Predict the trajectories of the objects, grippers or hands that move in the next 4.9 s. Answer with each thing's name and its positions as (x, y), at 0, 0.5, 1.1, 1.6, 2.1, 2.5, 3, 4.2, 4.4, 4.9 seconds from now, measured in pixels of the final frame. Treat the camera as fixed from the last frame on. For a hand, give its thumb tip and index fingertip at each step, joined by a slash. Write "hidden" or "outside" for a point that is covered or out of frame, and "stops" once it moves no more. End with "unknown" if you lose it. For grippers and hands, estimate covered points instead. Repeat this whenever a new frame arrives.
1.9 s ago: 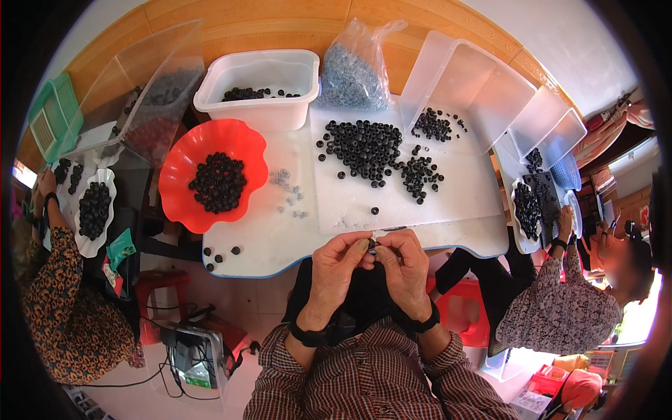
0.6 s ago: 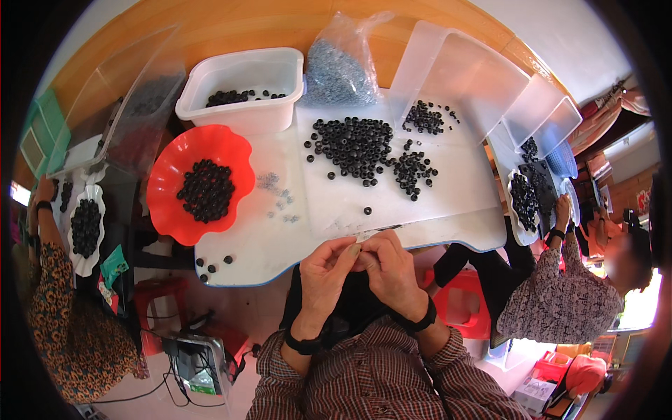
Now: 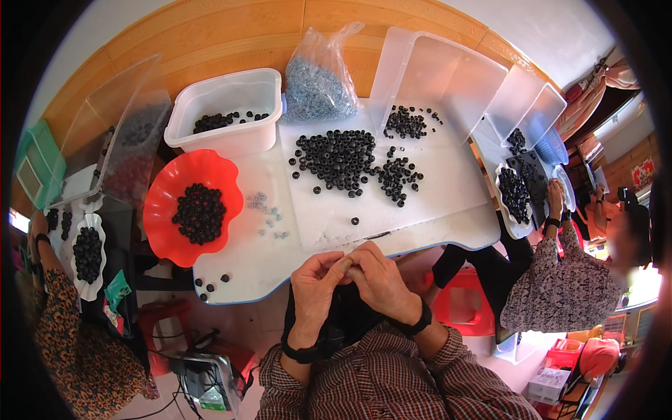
black plastic wheel: (342, 259) (337, 260) (310, 252) (210, 223) hidden hidden hidden hidden hidden hidden
small clear plastic piece: (285, 234) (285, 234) (285, 234) (285, 234) (285, 234) (285, 234) (284, 234) (322, 244) stops
left hand: (343, 261)/(344, 255) (329, 257)/(337, 252) (299, 251)/(307, 245) (213, 226)/(206, 222) (242, 233)/(236, 225) (279, 242)/(278, 232) (283, 241)/(279, 234) (318, 248)/(314, 244) (318, 245)/(315, 245) (314, 237)/(313, 241)
right hand: (348, 269)/(351, 260) (347, 268)/(351, 254) (348, 271)/(353, 257) (349, 271)/(353, 260) (347, 271)/(350, 261) (335, 275)/(336, 265) (325, 276)/(327, 264) (329, 243)/(324, 254) (329, 244)/(324, 252) (325, 246)/(329, 243)

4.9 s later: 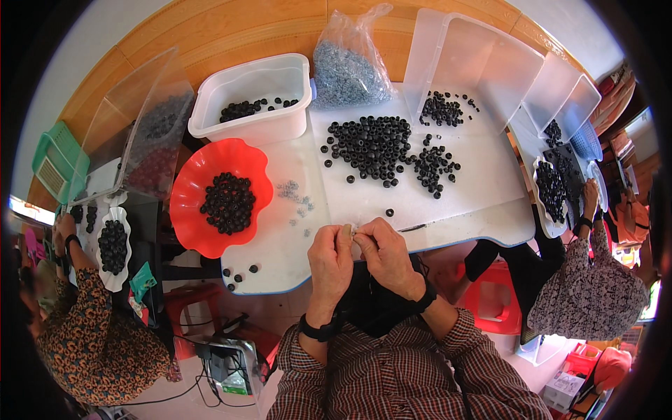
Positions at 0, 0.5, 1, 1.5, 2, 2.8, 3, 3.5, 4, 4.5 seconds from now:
small clear plastic piece: (352, 233) (358, 228) (357, 229) (355, 226) (359, 233) (356, 244) (356, 231) (349, 232) (363, 247) (371, 246)
left hand: (346, 228)/(345, 232) (349, 226)/(349, 230) (351, 227)/(351, 231) (343, 222)/(343, 223) (354, 236)/(355, 228) (350, 241)/(351, 244) (348, 234)/(352, 238) (343, 235)/(346, 228) (355, 244)/(360, 243) (363, 245)/(368, 248)
right hand: (358, 238)/(362, 234) (365, 225)/(357, 241) (364, 229)/(360, 236) (363, 228)/(365, 228) (368, 232)/(363, 236) (360, 244)/(362, 246) (364, 234)/(367, 232) (369, 224)/(369, 218) (370, 254)/(371, 244) (375, 254)/(374, 246)

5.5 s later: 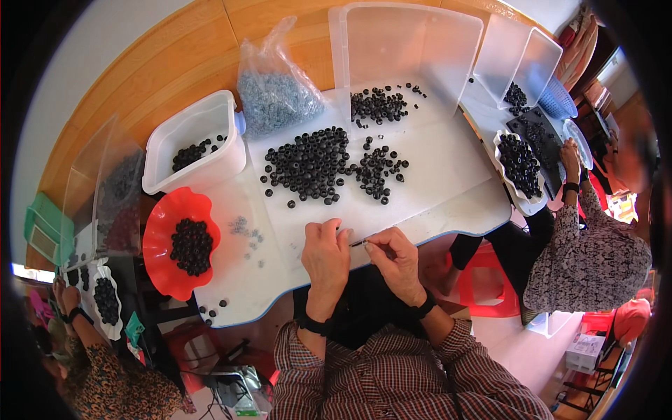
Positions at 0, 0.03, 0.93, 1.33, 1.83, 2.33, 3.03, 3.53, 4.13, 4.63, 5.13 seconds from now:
black plastic wheel: (338, 227) (337, 226) (336, 243) (332, 246) (330, 251) (332, 254) (337, 261) stops
small clear plastic piece: (365, 243) (365, 243) (349, 243) (347, 245) (341, 249) hidden hidden hidden hidden hidden hidden
black plastic wheel: hidden hidden hidden hidden hidden hidden hidden hidden (384, 198) (360, 204) (360, 203)
left hand: (345, 232)/(338, 223) (344, 232)/(337, 222) (328, 240)/(340, 233) (325, 248)/(332, 234) (322, 252)/(329, 239) (325, 254)/(332, 242) (333, 261)/(341, 250) (334, 265)/(340, 256) stops
right hand: (369, 247)/(371, 243) (369, 247)/(371, 244) (356, 247)/(355, 242) (355, 248)/(352, 242) (348, 253)/(346, 245) (342, 256)/(341, 249) (347, 262)/(348, 260) (389, 207)/(390, 196) (381, 204)/(389, 192) (375, 203)/(374, 195) (393, 195)/(386, 190)

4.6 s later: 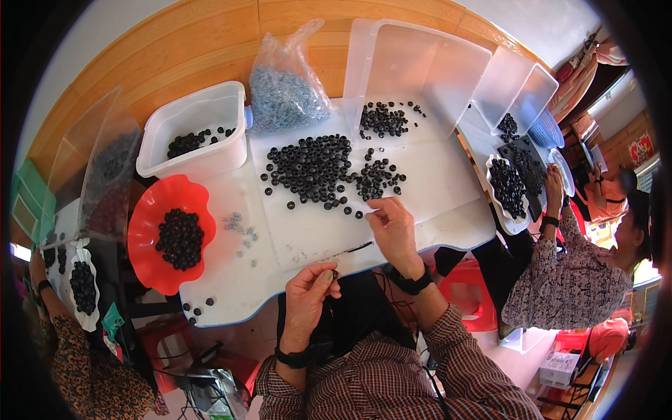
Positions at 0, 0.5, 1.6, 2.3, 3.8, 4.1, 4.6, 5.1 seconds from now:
small black plastic insert: hidden (381, 205) (379, 207) (353, 251) (338, 264) stops
right hand: (371, 215)/(372, 207) (389, 209)/(383, 203) (381, 211)/(383, 209) (360, 253)/(356, 248) (341, 270)/(338, 258) stops

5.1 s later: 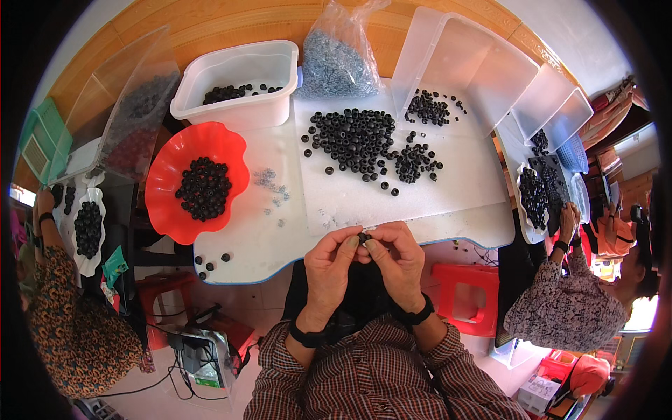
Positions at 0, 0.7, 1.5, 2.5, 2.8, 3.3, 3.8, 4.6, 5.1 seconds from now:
black plastic wheel: (363, 238) (361, 241) (348, 244) (356, 245) (359, 243) (357, 245) (355, 245) (347, 248) (352, 250)
left hand: (353, 239)/(359, 228) (352, 240)/(355, 229) (338, 241)/(351, 232) (345, 244)/(354, 237) (348, 244)/(357, 231) (347, 244)/(352, 233) (344, 241)/(352, 235) (340, 241)/(346, 231) (341, 245)/(347, 236)
right hand: (371, 243)/(371, 233) (362, 249)/(364, 239) (367, 249)/(365, 237) (360, 252)/(361, 242) (368, 247)/(366, 236) (367, 247)/(363, 239) (366, 247)/(366, 240) (359, 250)/(358, 242) (361, 252)/(355, 243)

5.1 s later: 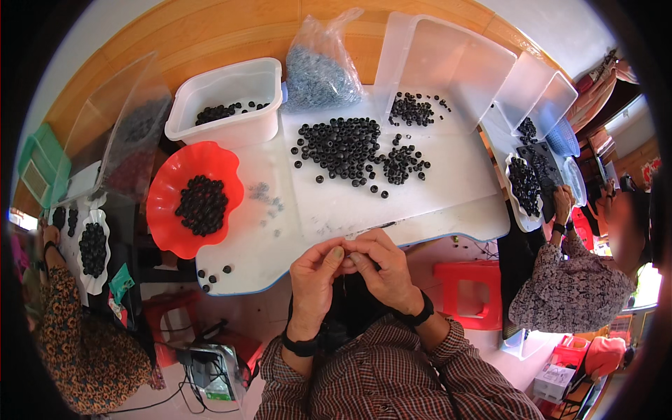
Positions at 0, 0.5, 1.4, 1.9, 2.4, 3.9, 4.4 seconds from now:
black plastic wheel: (346, 252) (339, 255) (199, 222) hidden hidden hidden hidden
small clear plastic piece: hidden hidden (325, 229) (320, 233) (345, 239) (386, 219) (383, 219)
left hand: (336, 248)/(342, 240) (329, 251)/(340, 242) (200, 224)/(196, 218) (276, 237)/(276, 230) (340, 234)/(341, 231) (367, 200)/(370, 190) (366, 199)/(366, 188)
right hand: (356, 254)/(348, 245) (358, 251)/(353, 242) (340, 244)/(337, 236) (325, 236)/(328, 233) (351, 240)/(352, 236) (390, 220)/(385, 221) (388, 221)/(383, 222)

